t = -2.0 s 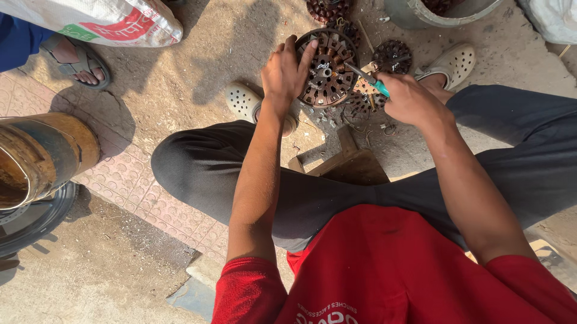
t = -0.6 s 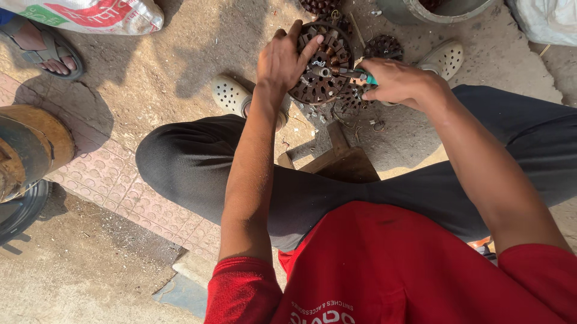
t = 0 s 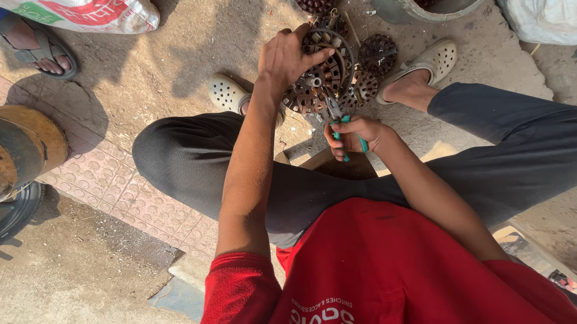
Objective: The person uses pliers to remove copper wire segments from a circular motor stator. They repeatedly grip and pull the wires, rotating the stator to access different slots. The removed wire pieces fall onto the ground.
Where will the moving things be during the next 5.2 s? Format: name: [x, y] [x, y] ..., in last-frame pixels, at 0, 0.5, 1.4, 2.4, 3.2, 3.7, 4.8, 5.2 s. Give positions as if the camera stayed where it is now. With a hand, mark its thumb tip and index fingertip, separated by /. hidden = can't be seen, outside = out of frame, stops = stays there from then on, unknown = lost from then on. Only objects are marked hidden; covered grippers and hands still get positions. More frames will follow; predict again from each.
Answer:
teal-handled pliers: [338, 117] [336, 99] [340, 103] [335, 112] [355, 92] outside [357, 91] [349, 87]
circular motor stator with outer ring: [318, 74] [315, 65] [318, 67] [318, 67] [315, 65] stops
copper wire piece: hidden hidden hidden [325, 91] [354, 58] hidden hidden hidden
left hand: [333, 52]/[305, 28] [327, 37]/[295, 21] [317, 36]/[286, 42] [314, 38]/[291, 41] [295, 42]/[312, 25] [304, 30]/[284, 36] [301, 33]/[297, 26] [295, 43]/[307, 27]
right hand: [330, 126]/[327, 138] [338, 110]/[350, 94] [331, 110]/[349, 108] [336, 124]/[343, 121] [366, 95]/[344, 113] [454, 20]/[455, 2] [380, 107]/[363, 91] [357, 97]/[370, 96]

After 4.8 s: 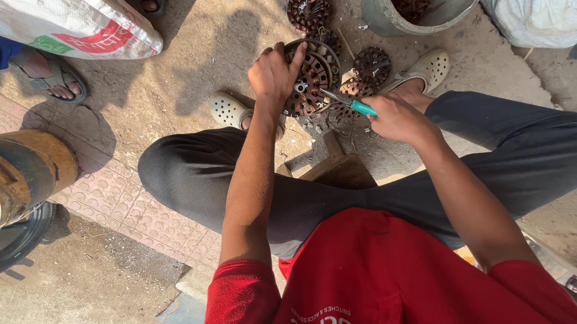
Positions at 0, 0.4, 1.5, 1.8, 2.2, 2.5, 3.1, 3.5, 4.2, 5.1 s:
teal-handled pliers: [352, 103] [343, 100] [344, 101] [343, 101] [342, 105] [334, 108] [348, 89] [344, 105] [441, 35] [349, 94]
copper wire piece: hidden hidden hidden hidden hidden hidden [320, 87] [323, 81] outside hidden
left hand: [296, 51]/[292, 45] [290, 60]/[301, 45] [299, 55]/[289, 51] [298, 56]/[291, 50] [301, 52]/[288, 50] [299, 53]/[291, 48] [305, 51]/[285, 56] [309, 50]/[287, 59] [308, 49]/[283, 62] [301, 53]/[286, 51]
right hand: [375, 118]/[358, 103] [351, 109]/[364, 108] [350, 111]/[349, 97] [349, 114]/[350, 86] [342, 130]/[342, 127] [332, 129]/[335, 126] [351, 99]/[355, 78] [345, 107]/[342, 123] [421, 59]/[413, 45] [356, 101]/[361, 93]

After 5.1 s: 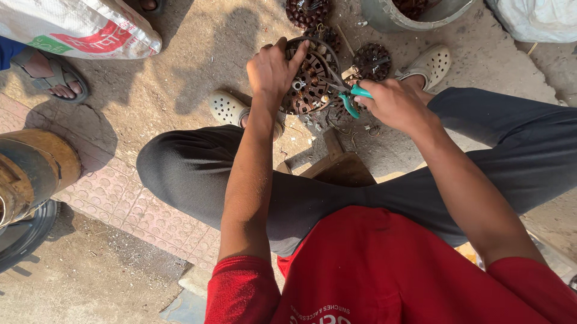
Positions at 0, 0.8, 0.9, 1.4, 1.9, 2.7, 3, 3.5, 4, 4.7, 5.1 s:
teal-handled pliers: [348, 91] [344, 79] [339, 85] [339, 91] [332, 110] [333, 110] [326, 117] [331, 116] [321, 125] [324, 123] [326, 115]
left hand: [300, 50]/[285, 48] [297, 41]/[286, 43] [295, 47]/[289, 37] [304, 48]/[285, 46] [296, 44]/[275, 47] [303, 44]/[291, 47] [302, 45]/[287, 45] [302, 47]/[287, 50] [301, 49]/[281, 56] [295, 52]/[278, 52] [292, 49]/[274, 48]
right hand: [355, 98]/[361, 90] [349, 91]/[350, 74] [345, 94]/[346, 77] [349, 124]/[351, 108] [334, 122]/[326, 129] [336, 126]/[336, 99] [323, 148]/[327, 122] [341, 142]/[344, 110] [328, 150]/[310, 137] [328, 138]/[319, 142] [328, 138]/[332, 125]

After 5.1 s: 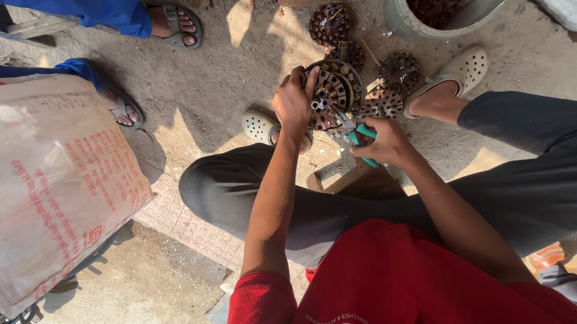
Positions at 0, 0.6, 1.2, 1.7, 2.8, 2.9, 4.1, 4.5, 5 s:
teal-handled pliers: [353, 129] [357, 125] [454, 43] [384, 113] [366, 103] [368, 108] [355, 119] [363, 105] [362, 108]
copper wire piece: [332, 109] [336, 102] outside hidden hidden hidden hidden hidden hidden
right hand: [356, 151]/[360, 137] [370, 123]/[357, 137] [441, 69]/[439, 52] [398, 123]/[388, 112] [371, 110]/[372, 98] [369, 112]/[371, 99] [364, 126]/[353, 136] [376, 108]/[376, 98] [370, 120]/[360, 128]

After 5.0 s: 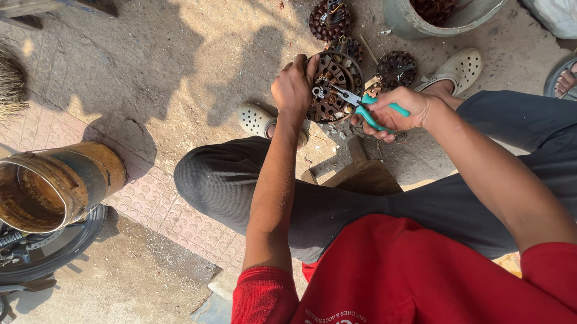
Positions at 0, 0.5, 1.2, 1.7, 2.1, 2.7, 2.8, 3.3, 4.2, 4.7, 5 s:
teal-handled pliers: [360, 103] [379, 89] [416, 85] [377, 88] [368, 87] [364, 91] [361, 93] [365, 95] [359, 110] [360, 122] [370, 92]
copper wire piece: [334, 88] [356, 62] hidden hidden hidden hidden hidden hidden hidden hidden hidden
left hand: [317, 58]/[303, 63] [316, 57]/[303, 63] [311, 58]/[300, 66] [312, 59]/[301, 65] [317, 59]/[303, 63] [330, 64]/[313, 64] [332, 64]/[315, 62] [334, 63]/[316, 57] [328, 52]/[318, 49] [330, 59]/[315, 60] [323, 55]/[312, 64]
right hand: [368, 115]/[357, 124] [375, 108]/[377, 99] [412, 103]/[403, 89] [378, 96]/[385, 89] [368, 95]/[373, 83] [370, 98]/[374, 87] [374, 96]/[377, 88] [371, 124]/[379, 112] [362, 122]/[373, 114] [358, 141]/[364, 136] [380, 103]/[388, 80]

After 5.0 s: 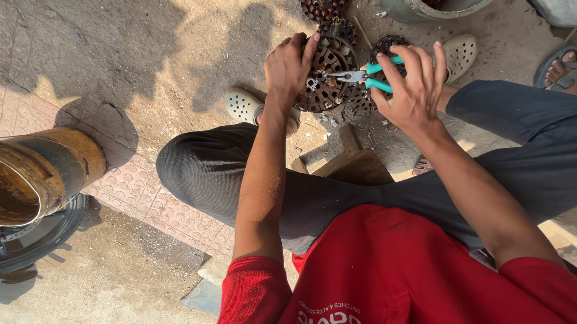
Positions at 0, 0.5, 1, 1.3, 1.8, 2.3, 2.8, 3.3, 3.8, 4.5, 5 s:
teal-handled pliers: [363, 76] [361, 97] [379, 108] [426, 109] [444, 20] [406, 60] [367, 91] [361, 76] [364, 72] [365, 72] [355, 109]
copper wire piece: hidden hidden [362, 79] [430, 64] hidden hidden hidden hidden hidden hidden hidden
right hand: [373, 89]/[382, 65] [372, 103]/[358, 118] [385, 122]/[380, 128] [417, 121]/[404, 123] [432, 48]/[435, 43] [395, 94]/[387, 72] [396, 107]/[379, 99] [384, 84]/[372, 73] [378, 76]/[376, 65] [384, 96]/[374, 70] [349, 129]/[353, 129]

